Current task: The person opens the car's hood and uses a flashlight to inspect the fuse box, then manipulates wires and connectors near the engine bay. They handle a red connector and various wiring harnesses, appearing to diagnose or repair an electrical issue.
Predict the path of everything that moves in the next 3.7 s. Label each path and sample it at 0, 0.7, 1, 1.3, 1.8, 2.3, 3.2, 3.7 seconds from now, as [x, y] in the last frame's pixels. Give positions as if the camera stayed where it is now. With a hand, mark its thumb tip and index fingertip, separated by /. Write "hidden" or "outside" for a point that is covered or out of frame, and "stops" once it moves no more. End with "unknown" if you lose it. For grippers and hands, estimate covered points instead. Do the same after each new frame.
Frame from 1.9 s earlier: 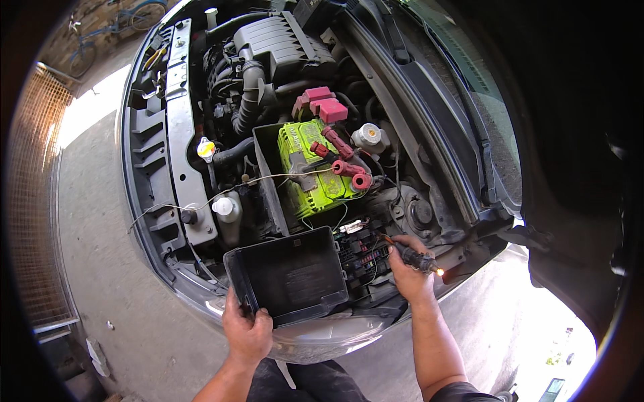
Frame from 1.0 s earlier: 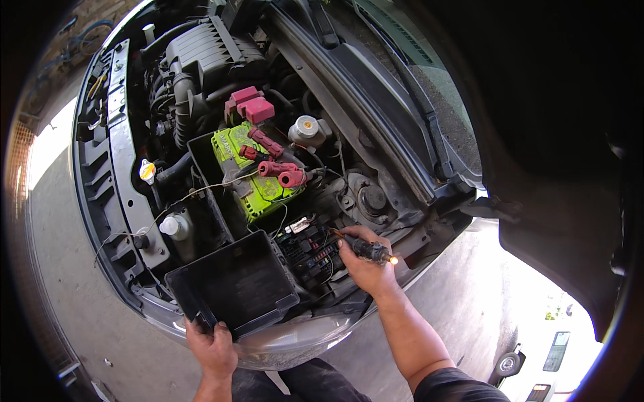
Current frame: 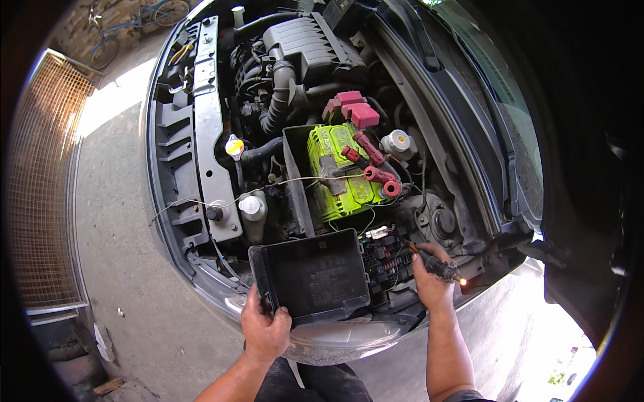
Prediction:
test light probe with black handle and orange shaft: [438, 266] [438, 268] [435, 267] [435, 268] [434, 270] [427, 273] [424, 276] [423, 277]
right hand: [416, 256]/[419, 248] [415, 256]/[419, 248] [413, 255]/[418, 247] [414, 256]/[418, 248] [411, 263]/[414, 255] [403, 267]/[406, 257] stops

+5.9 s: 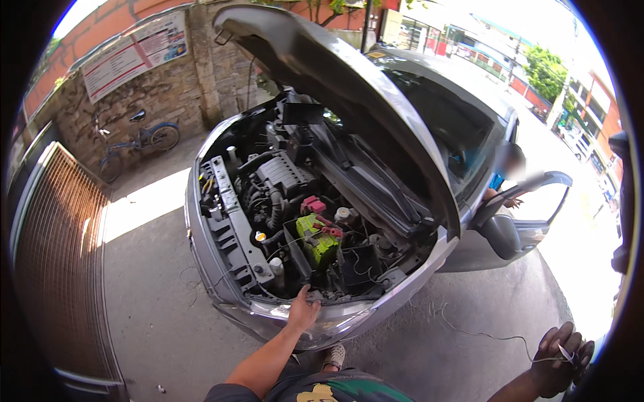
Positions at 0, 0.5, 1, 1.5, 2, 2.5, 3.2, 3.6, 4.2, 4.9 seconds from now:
test light probe with black handle and orange shaft: [572, 360] [318, 328] [128, 186] [104, 155] [135, 168] [177, 166] [215, 164] [205, 170] stops
thin test lead wire: [483, 335] [198, 323] [79, 249] [110, 205] [139, 174] [219, 165] [230, 164] [226, 181] [222, 185] [222, 185]
left hand: [318, 302]/[308, 286] [194, 381]/[182, 373] [173, 363]/[170, 363] [127, 301]/[126, 301] [136, 171]/[143, 169] [181, 155]/[186, 165] [205, 158]/[211, 159] [213, 132]/[218, 130] [214, 134]/[221, 132] [210, 133]/[216, 130]

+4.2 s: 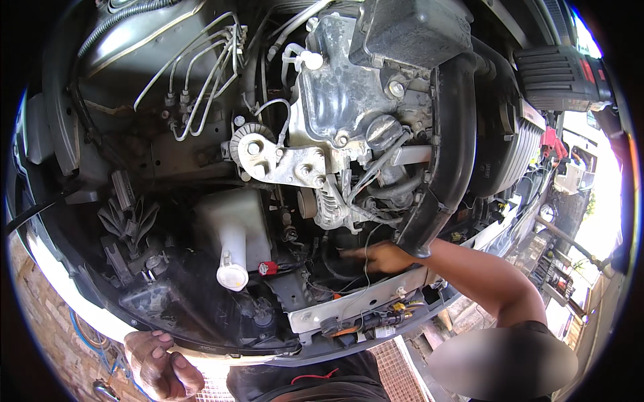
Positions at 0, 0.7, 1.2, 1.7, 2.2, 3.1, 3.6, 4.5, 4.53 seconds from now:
left hand: [172, 359]/[154, 344] [152, 357]/[128, 340] [145, 359]/[123, 338] [158, 361]/[132, 342] [247, 354]/[252, 335] [274, 284]/[283, 271] stops
right hand: [364, 273]/[344, 258] [318, 257]/[321, 252] [315, 257]/[310, 253] [313, 261]/[301, 252] [313, 266]/[305, 258] [309, 266]/[302, 259] [321, 261]/[315, 253] [320, 275]/[313, 270] [319, 277]/[313, 272]

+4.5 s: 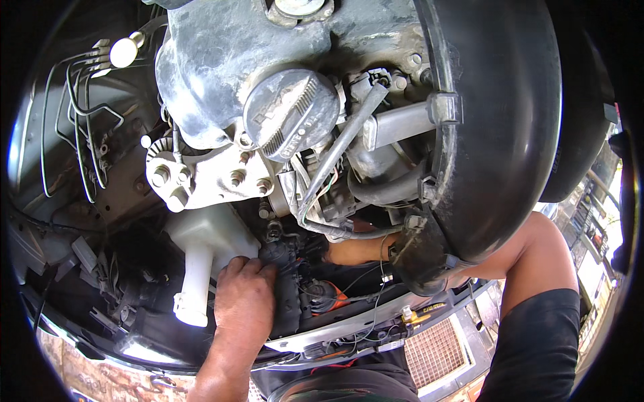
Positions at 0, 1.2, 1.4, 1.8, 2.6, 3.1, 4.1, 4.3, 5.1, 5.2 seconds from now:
red wiring connector: hidden [304, 221] [308, 219] [268, 217] [262, 213] [258, 222] [261, 252] [259, 261] stops
left hand: [264, 286]/[270, 274] [283, 250]/[289, 217] [283, 252]/[289, 218] [269, 237]/[255, 218] [261, 231]/[249, 215] [252, 237]/[257, 214] [247, 259]/[254, 251] [246, 268]/[252, 261] [248, 271]/[255, 254] [250, 273]/[259, 255]
right hand: [322, 264]/[318, 255] [317, 242]/[315, 244] [319, 240]/[317, 245] [309, 243]/[312, 248] [312, 250]/[313, 248] [314, 260]/[309, 250] [320, 244]/[314, 230] [321, 240]/[317, 229] [325, 248]/[328, 231] [332, 258]/[335, 240]

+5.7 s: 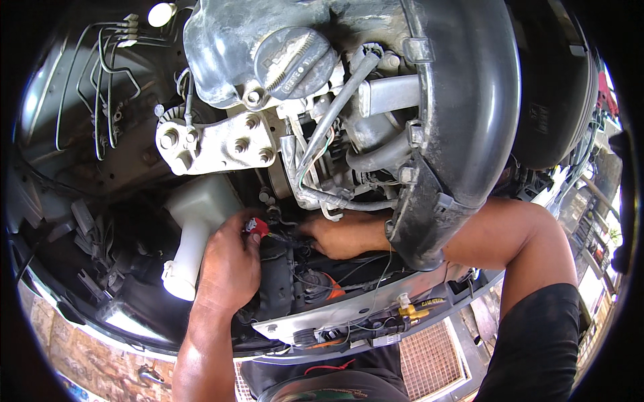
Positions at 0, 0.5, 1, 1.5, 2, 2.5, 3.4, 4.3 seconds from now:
test light probe with black handle and orange shaft: [360, 333] [360, 333] [360, 333] [360, 333] [360, 333] [356, 349] [297, 240] [296, 255]
thin test lead wire: [378, 281] [378, 281] [378, 281] [378, 281] [378, 281] [399, 255] hidden hidden
red wiring connector: [257, 227] [257, 235] [257, 249] [261, 235] [264, 222] [259, 203] [265, 252] [262, 261]
left hand: [252, 237]/[255, 215] [245, 245]/[256, 225] [257, 257]/[260, 242] [254, 252]/[261, 237] [274, 241]/[272, 215] [267, 210]/[266, 199] [265, 251]/[263, 243] [265, 266]/[260, 263]
right hand: [317, 249]/[308, 236] [308, 258]/[298, 243] [309, 256]/[301, 241] [341, 252]/[323, 234] [436, 277]/[445, 259] [361, 375]/[329, 366] [316, 248]/[302, 237] [318, 260]/[313, 253]

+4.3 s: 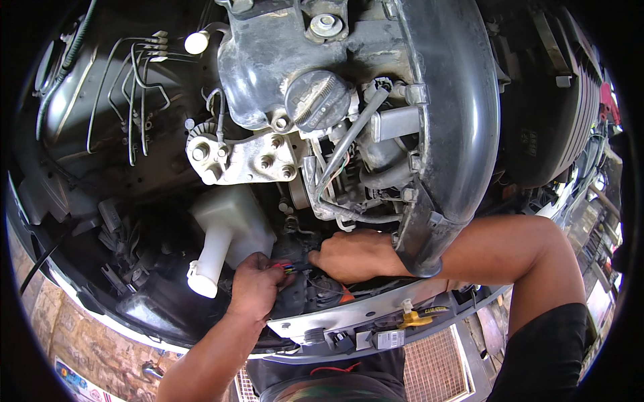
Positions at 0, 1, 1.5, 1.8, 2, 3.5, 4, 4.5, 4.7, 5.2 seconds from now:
test light probe with black handle and orange shaft: [310, 262] [303, 271] [318, 270] [316, 272] [318, 273] hidden hidden hidden hidden hidden
red wiring connector: [279, 266] [278, 277] [286, 278] hidden hidden [281, 251] [293, 251] [287, 247] stops
left hand: [281, 271]/[277, 268] [287, 284]/[286, 262] [300, 285]/[294, 281] [299, 287]/[295, 280] [299, 288]/[295, 281] [293, 265]/[285, 249] [295, 262]/[291, 246] [290, 255]/[285, 243] stops
right hand: [331, 268]/[326, 261] [327, 272]/[321, 263] [340, 264]/[333, 259] [338, 269]/[333, 264] [344, 266]/[340, 262] [324, 271]/[321, 261] [313, 264]/[314, 253] [311, 259]/[314, 249] [311, 262]/[311, 251] [312, 256]/[312, 253]

